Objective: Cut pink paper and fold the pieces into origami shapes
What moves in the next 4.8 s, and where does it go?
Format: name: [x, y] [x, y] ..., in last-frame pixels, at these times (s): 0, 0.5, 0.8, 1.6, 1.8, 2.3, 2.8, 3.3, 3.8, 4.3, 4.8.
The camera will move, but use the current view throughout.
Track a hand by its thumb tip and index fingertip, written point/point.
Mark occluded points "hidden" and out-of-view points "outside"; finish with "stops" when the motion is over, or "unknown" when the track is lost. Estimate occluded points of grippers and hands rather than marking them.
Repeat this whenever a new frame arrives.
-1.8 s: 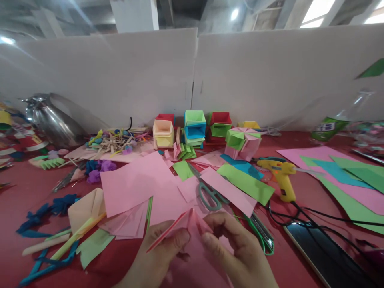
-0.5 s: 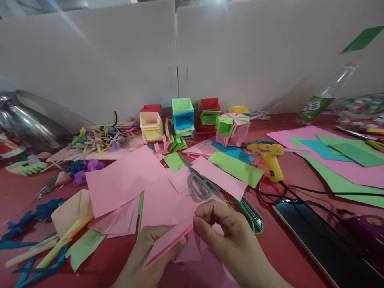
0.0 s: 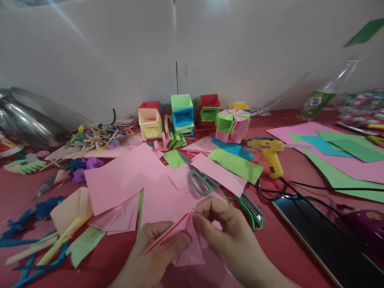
folded pink origami paper: [182, 234] [180, 231] [178, 230] [172, 244] [178, 259] [172, 245] [183, 229] [189, 223] [191, 220] [189, 215] [189, 218]
left hand: [191, 233]/[185, 256] [190, 229]/[181, 252] [187, 227]/[177, 254] [189, 235]/[187, 249] [183, 245]/[191, 244] [191, 240]/[183, 255] unknown
right hand: [195, 215]/[199, 226] [193, 212]/[197, 224] [193, 211]/[194, 223] [184, 228]/[186, 232] [185, 232]/[184, 236] [186, 226]/[190, 229] [189, 219]/[201, 230] [195, 205]/[200, 215] [188, 220]/[190, 236] [198, 200]/[202, 213] [196, 202]/[201, 215]

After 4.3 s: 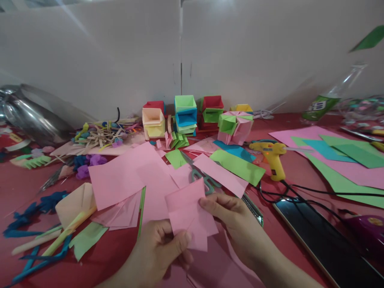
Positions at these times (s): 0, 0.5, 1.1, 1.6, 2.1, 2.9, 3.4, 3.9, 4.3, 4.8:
folded pink origami paper: [191, 213] [191, 216] [202, 198] [183, 206] [179, 199] [184, 221] [191, 218] [193, 212] [189, 218] [194, 212]
left hand: [194, 229]/[190, 247] [195, 230]/[195, 252] [190, 233]/[195, 232] [186, 219]/[185, 231] [188, 219]/[184, 233] [193, 230]/[194, 242] [191, 224]/[188, 243] [188, 223]/[182, 244] [190, 225]/[191, 234] [190, 222]/[185, 240]
right hand: [200, 199]/[203, 211] [198, 201]/[202, 213] [213, 185]/[215, 198] [182, 221]/[181, 235] [186, 218]/[194, 234] unknown

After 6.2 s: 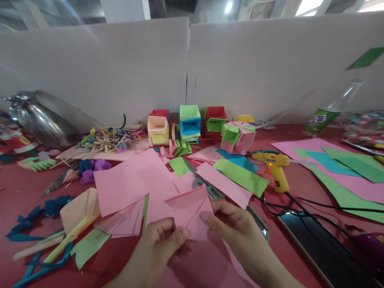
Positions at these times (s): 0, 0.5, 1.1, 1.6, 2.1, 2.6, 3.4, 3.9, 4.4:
folded pink origami paper: [191, 212] [185, 217] [188, 220] [191, 228] [193, 230] [192, 229] [185, 228] [189, 225] [193, 235]
left hand: [189, 225]/[189, 238] [177, 213]/[179, 216] [182, 219]/[175, 234] [185, 225]/[184, 226] [184, 226]/[185, 213] [184, 226]/[187, 215] [179, 214]/[181, 204] [193, 232]/[192, 212] [201, 252]/[194, 217]
right hand: [203, 214]/[201, 218] [204, 220]/[199, 201] [207, 219]/[198, 206] [208, 219]/[204, 210] [208, 214]/[210, 211] [208, 216]/[208, 212] [207, 222]/[200, 223] [206, 217]/[208, 236] [208, 216]/[200, 211]

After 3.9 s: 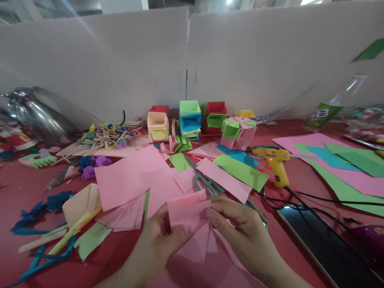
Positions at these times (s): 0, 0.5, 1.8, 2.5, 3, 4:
folded pink origami paper: [190, 218] [194, 227] [198, 246] [198, 244] [188, 221] [192, 214]
left hand: [193, 224]/[193, 205] [201, 243]/[195, 210] [174, 214]/[181, 227] [179, 213]/[192, 225] [170, 202]/[174, 223] [182, 217]/[185, 206]
right hand: [206, 210]/[208, 229] [208, 209]/[200, 204] [203, 243]/[182, 232] [200, 255]/[186, 248] [205, 224]/[186, 221] [212, 213]/[206, 217]

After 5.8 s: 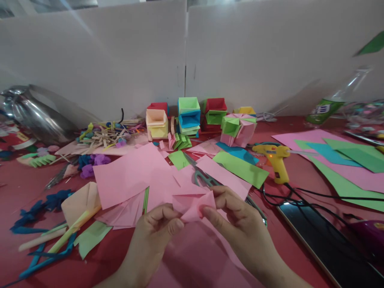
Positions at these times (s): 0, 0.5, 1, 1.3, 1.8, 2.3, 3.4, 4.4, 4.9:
folded pink origami paper: [194, 206] [190, 211] [193, 210] [196, 216] [192, 219] [191, 231] [192, 226] [188, 229] [187, 233]
left hand: [183, 219]/[178, 226] [183, 215]/[183, 210] [179, 207]/[184, 209] [186, 224]/[190, 212] [183, 218]/[188, 205] [183, 225]/[186, 226] [187, 222]/[189, 216] [189, 224]/[186, 218] [189, 240]/[194, 212]
right hand: [203, 206]/[207, 215] [208, 207]/[212, 194] [207, 212]/[199, 210] [204, 209]/[202, 214] [204, 211]/[205, 223] [202, 227]/[195, 234] [205, 215]/[207, 228] [199, 228]/[202, 234] [200, 228]/[192, 232]

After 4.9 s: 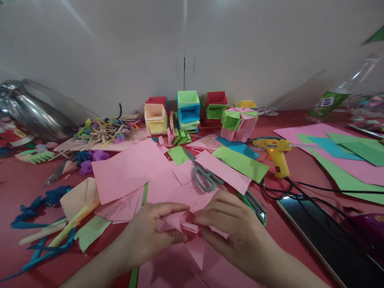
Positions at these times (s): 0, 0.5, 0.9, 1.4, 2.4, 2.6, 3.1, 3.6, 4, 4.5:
folded pink origami paper: [186, 227] [184, 229] [184, 221] [174, 201] [181, 213] [181, 213] [183, 226] [182, 223] [182, 217] [179, 213]
left hand: [188, 234]/[193, 207] [189, 231]/[196, 221] [188, 223]/[192, 224] [177, 202]/[177, 209] [184, 219]/[185, 214] [184, 217]/[182, 223] [184, 226]/[199, 214] [188, 227]/[198, 222] [194, 225]/[197, 219] [188, 214]/[188, 223]
right hand: [199, 222]/[192, 226] [198, 222]/[190, 229] [198, 219]/[192, 213] [195, 240]/[197, 243] [194, 215]/[197, 219] [195, 215]/[195, 218] [200, 221]/[197, 214] [197, 220]/[195, 218] [197, 214]/[196, 219] [194, 215]/[196, 219]

